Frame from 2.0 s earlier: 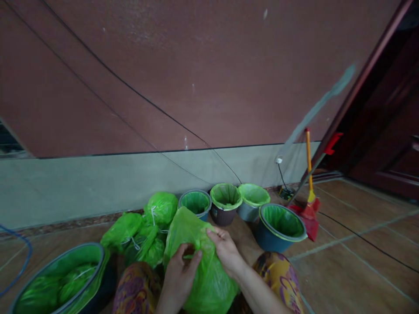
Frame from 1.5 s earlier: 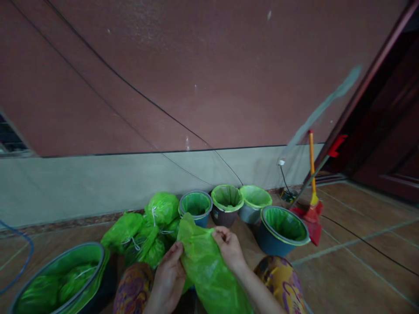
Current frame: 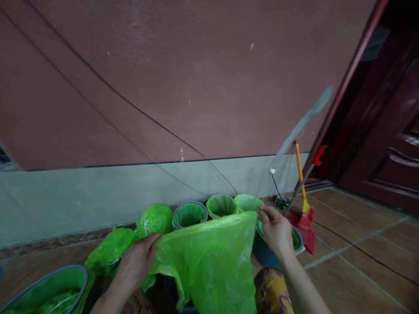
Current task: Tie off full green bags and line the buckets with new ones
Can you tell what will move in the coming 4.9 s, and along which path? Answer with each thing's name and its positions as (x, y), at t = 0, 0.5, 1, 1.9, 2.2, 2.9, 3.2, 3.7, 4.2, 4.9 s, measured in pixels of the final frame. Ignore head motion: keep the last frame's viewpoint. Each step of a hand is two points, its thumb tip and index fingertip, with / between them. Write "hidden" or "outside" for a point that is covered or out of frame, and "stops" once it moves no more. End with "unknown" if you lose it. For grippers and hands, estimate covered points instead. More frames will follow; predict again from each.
green plastic drawstring bag: (209, 257) (201, 271) (219, 267) (210, 267) (211, 273) (224, 255) (212, 259) (190, 264) (171, 277) (181, 267)
left hand: (156, 243)/(164, 237) (172, 240)/(181, 239) (170, 233)/(180, 223) (188, 240)/(184, 225) (196, 235)/(195, 220) (171, 256)/(176, 246) (141, 261)/(147, 247) (169, 227)/(171, 227) (167, 218)/(172, 216) (162, 217)/(161, 216)
right hand: (261, 211)/(257, 208) (201, 239)/(189, 230) (221, 233)/(209, 226) (215, 239)/(205, 219) (196, 232)/(191, 235) (247, 186)/(247, 187) (263, 189)/(264, 190) (175, 276)/(179, 263) (189, 250)/(185, 252) (200, 248)/(198, 253)

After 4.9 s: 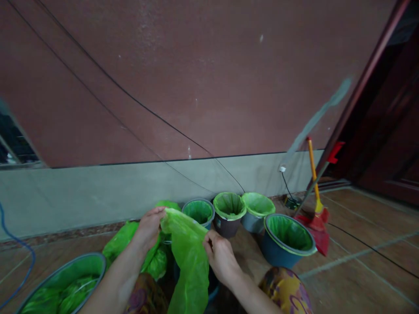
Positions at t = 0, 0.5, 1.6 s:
green plastic drawstring bag: (190, 260) (197, 264) (208, 259)
left hand: (171, 213)/(170, 212) (172, 218)/(171, 203) (194, 241)/(203, 228)
right hand: (208, 243)/(206, 248) (213, 237)/(214, 242) (226, 199)/(222, 202)

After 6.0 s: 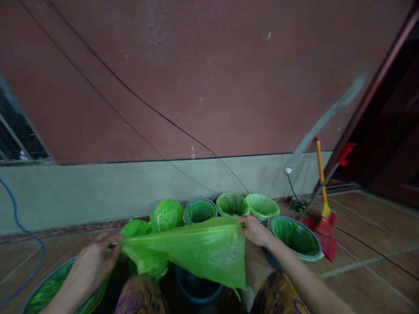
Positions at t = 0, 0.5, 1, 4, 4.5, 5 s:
green plastic drawstring bag: (196, 249) (181, 236) (167, 266) hidden (203, 266) (200, 268)
left hand: (124, 244)/(125, 241) (116, 231)/(113, 232) (130, 236)/(129, 238) unknown
right hand: (238, 231)/(234, 230) (238, 214)/(237, 214) (222, 234)/(223, 229) unknown

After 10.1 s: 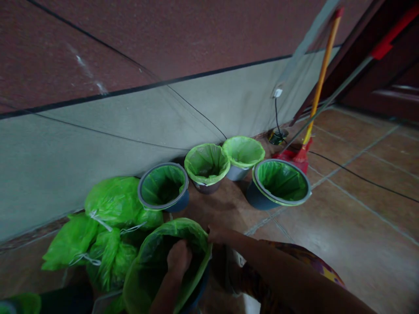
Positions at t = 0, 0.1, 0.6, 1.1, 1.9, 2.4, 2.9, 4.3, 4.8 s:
green plastic drawstring bag: (167, 266) (171, 269) (173, 269) (184, 255) (187, 253) (182, 261) (186, 257) (184, 262) (184, 263)
left hand: (185, 247)/(187, 248) (176, 231)/(178, 231) (176, 226)/(182, 222) (156, 241)/(154, 242) (159, 228)/(162, 225) (152, 242)/(156, 235) (152, 261)/(154, 256) (151, 247)/(148, 247) (156, 239)/(160, 239)
right hand: (210, 242)/(207, 239) (205, 231)/(201, 227) unknown

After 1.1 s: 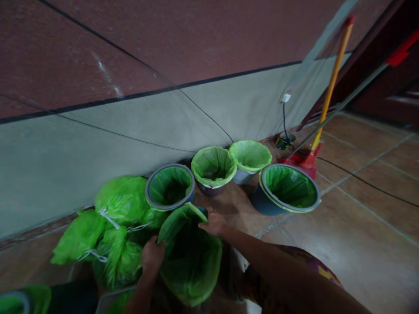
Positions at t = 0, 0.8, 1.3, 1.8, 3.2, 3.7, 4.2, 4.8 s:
left hand: (162, 240)/(160, 241) (166, 228)/(168, 225) (159, 241)/(162, 234) (158, 260)/(160, 255) (157, 246)/(155, 246) (162, 239)/(166, 238) (163, 239)/(156, 231) (171, 233)/(175, 235)
right hand: (200, 225)/(206, 211) (198, 207)/(196, 210) (202, 214)/(199, 216) unknown

